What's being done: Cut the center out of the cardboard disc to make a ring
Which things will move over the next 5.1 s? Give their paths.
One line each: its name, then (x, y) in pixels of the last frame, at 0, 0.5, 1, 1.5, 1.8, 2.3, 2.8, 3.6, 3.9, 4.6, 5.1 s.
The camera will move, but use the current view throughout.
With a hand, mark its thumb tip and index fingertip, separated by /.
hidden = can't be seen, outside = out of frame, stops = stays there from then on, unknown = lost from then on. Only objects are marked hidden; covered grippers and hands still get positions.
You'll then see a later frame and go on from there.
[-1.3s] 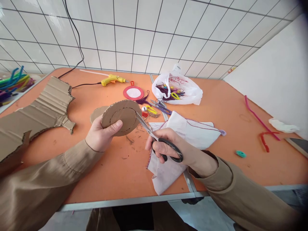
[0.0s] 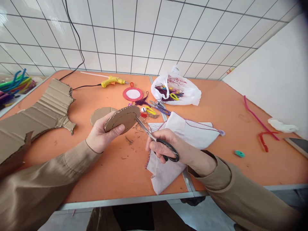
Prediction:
cardboard disc with scored inner circle: (122, 121) (120, 123) (121, 128) (118, 122) (117, 121) (130, 134) (138, 123) (120, 116) (120, 117) (122, 120) (122, 120)
black-handled scissors: (154, 139) (150, 141) (150, 136) (153, 130) (152, 131) (164, 116) (167, 117) (153, 136) (154, 136) (150, 139) (150, 138)
left hand: (126, 125)/(129, 114) (120, 131)/(130, 114) (115, 127)/(122, 124) (106, 118)/(118, 113) (105, 117)/(115, 107) (117, 129)/(135, 124) (120, 116)/(129, 111) (117, 115)/(119, 112) (118, 118)/(120, 113) (122, 121)/(121, 109) (121, 121)/(121, 109)
right hand: (144, 148)/(152, 151) (142, 159)/(145, 151) (139, 150)/(148, 142) (150, 137)/(146, 125) (150, 139)/(146, 127) (157, 122)/(153, 129) (154, 125)/(156, 128) (152, 145)/(148, 151) (154, 143)/(148, 152) (140, 154)/(146, 152) (141, 152)/(147, 151)

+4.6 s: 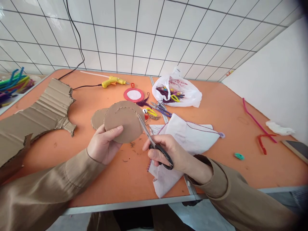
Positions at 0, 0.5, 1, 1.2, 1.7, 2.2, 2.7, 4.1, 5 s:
black-handled scissors: (153, 142) (153, 141) (155, 139) (155, 140) (153, 139) (154, 141) (157, 141) (157, 141) (162, 132)
left hand: (124, 124)/(123, 111) (123, 124)/(123, 110) (125, 126)/(125, 113) (125, 126)/(125, 113) (125, 125)/(124, 113) (125, 126)/(125, 114) (121, 125)/(122, 120) (122, 126)/(124, 119) (117, 117)/(116, 112)
right hand: (143, 158)/(148, 155) (144, 155)/(149, 153) (150, 151)/(153, 153) (146, 154)/(151, 153) (144, 155)/(149, 152) (144, 153)/(150, 153) (155, 153)/(156, 155) (160, 151)/(151, 156) (154, 145)/(151, 144)

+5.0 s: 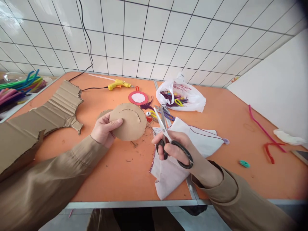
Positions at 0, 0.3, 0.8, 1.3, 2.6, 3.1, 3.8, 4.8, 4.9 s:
cardboard disc with scored inner circle: (128, 122) (140, 135) (145, 134) (140, 136) (136, 129) (136, 129) (127, 121) (126, 116) (127, 116)
black-handled scissors: (166, 134) (162, 134) (171, 128) (168, 131) (159, 142) (161, 121) (160, 131) (150, 140) (150, 140)
left hand: (123, 118)/(122, 113) (136, 130)/(136, 125) (147, 145)/(145, 144) (137, 136)/(135, 133) (125, 125)/(115, 127) (127, 122)/(130, 123) (123, 114)/(125, 110) (124, 114)/(124, 108) (125, 115)/(127, 109)
right hand: (158, 146)/(155, 145) (154, 143)/(162, 147) (160, 135)/(164, 140) (158, 142)/(163, 146) (155, 133)/(156, 148) (151, 132)/(156, 137) (146, 140)/(150, 138) (138, 151)/(144, 152) (137, 152)/(145, 153)

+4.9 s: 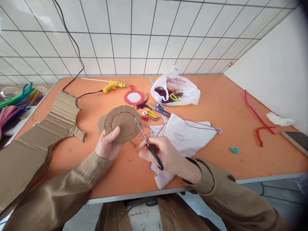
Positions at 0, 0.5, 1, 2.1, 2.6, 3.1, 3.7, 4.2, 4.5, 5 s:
cardboard disc with scored inner circle: (123, 124) (125, 126) (124, 127) (122, 127) (124, 131) (125, 131) (127, 132) (126, 132) (125, 132) (124, 133)
black-handled scissors: (147, 142) (149, 142) (149, 142) (152, 144) (151, 145) (151, 142) (151, 143) (152, 142) (151, 142) (155, 145)
left hand: (121, 124)/(123, 117) (122, 125)/(122, 120) (122, 126)/(122, 120) (117, 124)/(119, 118) (120, 123)/(124, 121) (121, 129)/(124, 123) (125, 130)/(128, 126) (123, 129)/(126, 124) (122, 126)/(124, 123) (120, 123)/(122, 121)
right hand: (136, 155)/(143, 154) (137, 156)/(145, 153) (138, 154)/(146, 152) (144, 163)/(151, 156) (143, 161)/(151, 155) (142, 156)/(153, 154) (141, 155)/(163, 151) (145, 149)/(165, 150) (146, 151)/(163, 150) (149, 163)/(150, 156)

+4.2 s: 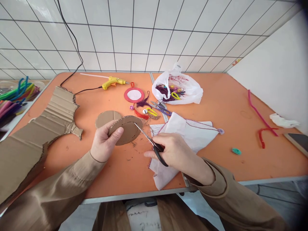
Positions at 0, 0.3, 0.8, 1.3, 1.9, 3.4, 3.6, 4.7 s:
cardboard disc with scored inner circle: (125, 130) (123, 131) (123, 132) (123, 133) (125, 131) (125, 139) (123, 138) (123, 127)
black-handled scissors: (152, 142) (151, 142) (155, 145) (153, 145) (150, 144) (150, 149) (149, 148) (151, 143)
left hand: (122, 128)/(125, 123) (121, 124)/(123, 121) (119, 121)/(121, 119) (123, 125)/(125, 123) (126, 132)/(130, 121) (121, 149)/(132, 140) (122, 147)/(132, 137) (125, 128)/(126, 120)
right hand: (145, 148)/(165, 150) (146, 150)/(163, 150) (149, 163)/(150, 156) (144, 161)/(152, 155) (141, 155)/(162, 152) (139, 155)/(141, 140) (139, 153)/(143, 142) (142, 158)/(150, 153)

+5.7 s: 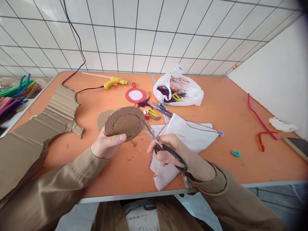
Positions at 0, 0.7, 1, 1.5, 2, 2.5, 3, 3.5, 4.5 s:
left hand: (126, 132)/(128, 114) (121, 119)/(119, 112) (123, 120)/(121, 114) (125, 121)/(123, 115) (124, 121)/(125, 114) (127, 124)/(125, 117) (126, 123)/(124, 117) (121, 119)/(119, 112) (126, 128)/(128, 120)
right hand: (151, 160)/(156, 158) (150, 156)/(153, 156) (148, 156)/(152, 156) (146, 157)/(152, 155) (147, 158)/(153, 157) (141, 156)/(151, 152) (142, 153)/(152, 154) (159, 161)/(150, 158) (146, 160)/(156, 156)

